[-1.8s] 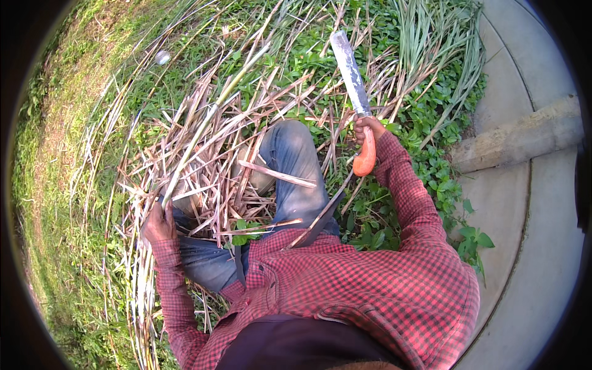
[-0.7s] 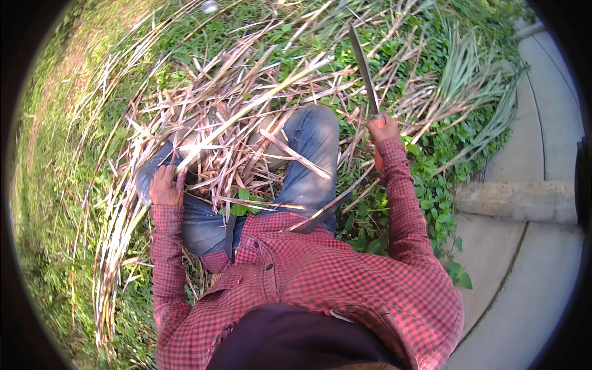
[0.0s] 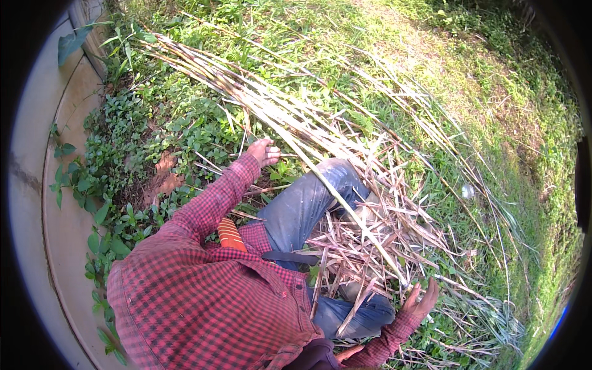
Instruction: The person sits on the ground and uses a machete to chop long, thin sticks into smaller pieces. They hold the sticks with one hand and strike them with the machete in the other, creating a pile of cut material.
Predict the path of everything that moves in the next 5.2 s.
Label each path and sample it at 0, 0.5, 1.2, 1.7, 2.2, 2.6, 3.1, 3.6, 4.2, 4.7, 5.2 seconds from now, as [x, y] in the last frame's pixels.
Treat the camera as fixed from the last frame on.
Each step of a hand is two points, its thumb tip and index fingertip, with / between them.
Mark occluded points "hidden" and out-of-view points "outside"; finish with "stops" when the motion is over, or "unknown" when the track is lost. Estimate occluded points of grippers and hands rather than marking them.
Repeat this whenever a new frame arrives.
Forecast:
stripped pale cane stalk: [310, 165] [293, 147] [320, 77] hidden hidden hidden hidden hidden hidden hidden hidden
thick cane stalk with green leafy top: hidden hidden hidden hidden [465, 296] [465, 296] [465, 296] [465, 296] [465, 296] [465, 296] [452, 285]
left hand: [268, 139]/[273, 142] [276, 126]/[281, 127] [299, 100]/[287, 66] [337, 180]/[352, 164] [353, 172]/[359, 166] [358, 173]/[361, 164] [357, 168]/[360, 159] [356, 170]/[359, 162] [357, 170]/[358, 162] [355, 171]/[357, 165] [360, 183]/[362, 176]
right hand: [421, 285]/[433, 280] [393, 279]/[398, 285] [375, 122]/[385, 110] [397, 317]/[402, 315] outside outside outside outside outside outside [435, 290]/[437, 290]

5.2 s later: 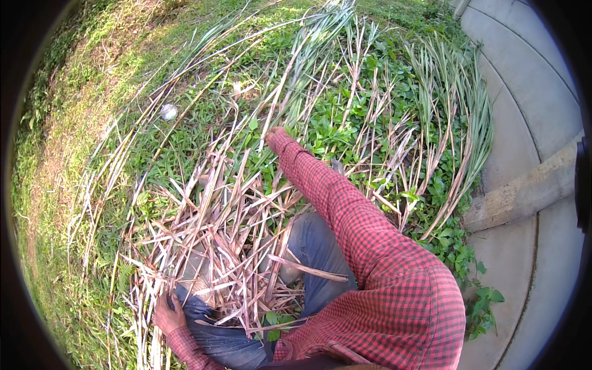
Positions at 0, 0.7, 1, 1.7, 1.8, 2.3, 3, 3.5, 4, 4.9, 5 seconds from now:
machete with orange handle: [340, 176] [340, 176] [340, 176] [340, 176] [340, 176] [340, 176] [369, 182] [325, 143] [303, 146] [273, 223] [260, 265]
thick cane stalk with green leafy top: [271, 116] [329, 86] [343, 109] [267, 175] [266, 178] [257, 190] [234, 218] [236, 227] [242, 230] [236, 243] [239, 240]
left hand: [176, 291]/[170, 287] [172, 297]/[166, 294] [171, 297]/[167, 294] [229, 285]/[229, 274] [233, 282]/[236, 273] [230, 288]/[237, 286] [205, 343]/[200, 338] [209, 340]/[205, 341] [211, 340]/[206, 341] [213, 333]/[209, 335] [217, 331]/[212, 333]
right hand: [280, 132]/[280, 127] [320, 102]/[316, 111] [332, 138]/[327, 146] [239, 248]/[242, 255] [236, 261]/[241, 265] [345, 220]/[351, 213] [372, 202]/[370, 205] [330, 150]/[329, 162] [303, 159]/[305, 168] [278, 246]/[280, 246] [271, 280]/[271, 276]

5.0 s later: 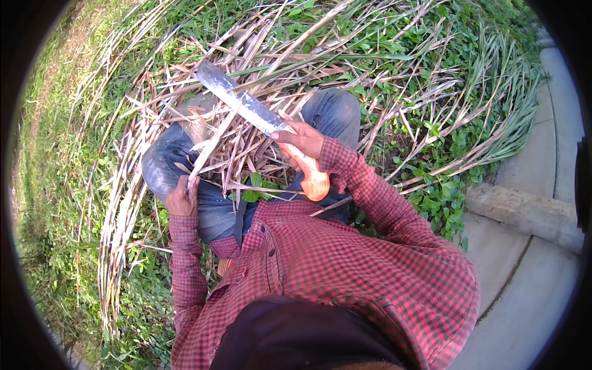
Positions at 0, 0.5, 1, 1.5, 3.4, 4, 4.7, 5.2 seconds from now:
machete with orange handle: [268, 125] [267, 123] [264, 116] [263, 115] [269, 109] [301, 60] [261, 94] [256, 108]
thick cane stalk with green leafy top: [262, 79] [253, 87] [236, 79] [236, 81] [234, 80] [245, 69] [228, 80] [222, 89]
left hand: [195, 178]/[189, 181] [199, 176]/[195, 178] [182, 181]/[186, 196] [193, 165]/[198, 178] [196, 145]/[205, 143] [193, 147]/[187, 147] [166, 175]/[167, 186] [183, 169]/[178, 170]
right hand: [276, 130]/[276, 130] [276, 131]/[276, 129] [273, 127]/[274, 121] [270, 128]/[271, 124] [281, 114]/[283, 116] [300, 67]/[303, 73] [267, 105]/[269, 106] [261, 116]/[263, 116]

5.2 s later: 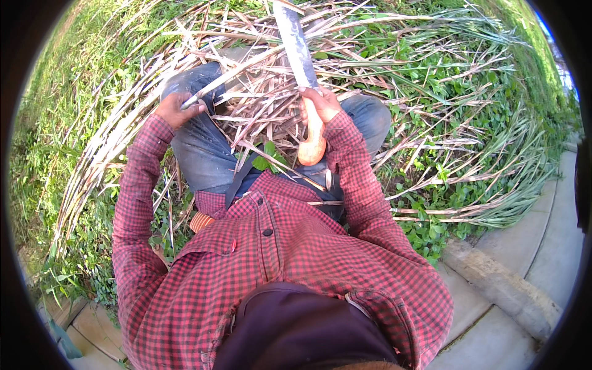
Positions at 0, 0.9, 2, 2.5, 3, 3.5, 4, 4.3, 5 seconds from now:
machete with orange handle: [306, 80] [263, 103] [367, 71] [411, 106] [433, 183] [421, 206] stops
thick cane stalk with green leafy top: [282, 48] [284, 51] [352, 42] [386, 51] [438, 78] [441, 93] stops
left hand: [204, 108]/[197, 108] [201, 99]/[197, 113] [195, 128]/[191, 124] [286, 101]/[284, 90] [366, 118]/[363, 113] [385, 163]/[402, 150] [142, 84]/[129, 74] [177, 148]/[164, 142] [183, 16]/[181, 15]
right hand: [302, 90]/[302, 92] [261, 118]/[262, 117] [362, 80]/[361, 84] [405, 116]/[400, 113] [416, 187]/[431, 190] [398, 211]/[418, 213] [391, 201]/[410, 209] [392, 202]/[412, 208] [395, 209]/[412, 212]

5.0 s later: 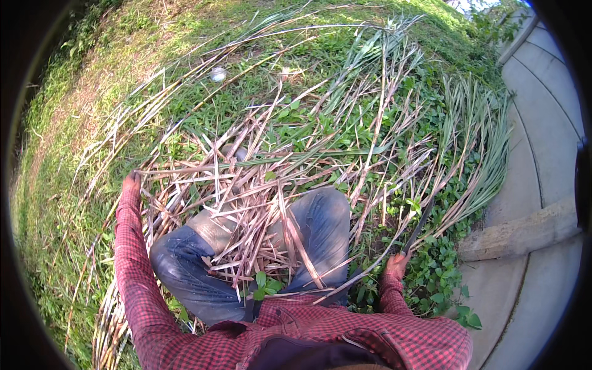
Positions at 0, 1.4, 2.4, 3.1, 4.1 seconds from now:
long thin yellowish cane stalk: [171, 132] [156, 133] [187, 144] stops
left hand: [139, 172]/[137, 171] [123, 181]/[117, 185] [165, 275]/[156, 265] [204, 300]/[198, 294] [245, 318]/[240, 318]
right hand: [394, 258]/[411, 251] [397, 260]/[414, 252] [388, 261]/[409, 257] [382, 261]/[399, 261] [395, 261]/[398, 264]

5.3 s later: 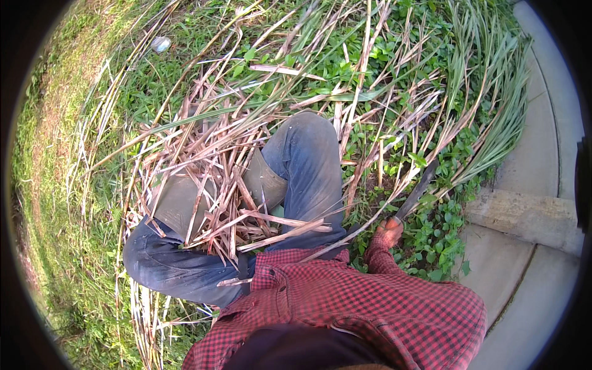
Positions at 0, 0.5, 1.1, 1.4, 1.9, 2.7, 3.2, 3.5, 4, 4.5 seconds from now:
machete with orange handle: [407, 205] [402, 224] [391, 220] [389, 220] [387, 219] [399, 225] [362, 170] [391, 170] [410, 221] [382, 209]
thick cane stalk with green leafy top: [361, 79] [361, 79] [361, 79] [361, 79] [361, 79] [367, 48] [363, 36] [420, 50] [473, 107] [425, 109]
left hand: [229, 284]/[226, 283] [114, 89]/[116, 84] outside outside [337, 29]/[333, 27] [369, 69]/[370, 64] [371, 31]/[366, 38] [428, 32]/[419, 39] [468, 94]/[465, 98] outside
right hand: [385, 222]/[400, 222] [384, 229]/[393, 235] [379, 229]/[385, 236] [378, 229]/[385, 234] [375, 230]/[385, 236] [383, 234]/[391, 241] [329, 169]/[336, 173] [341, 157]/[357, 157] [372, 199]/[382, 202] [361, 207]/[366, 214]

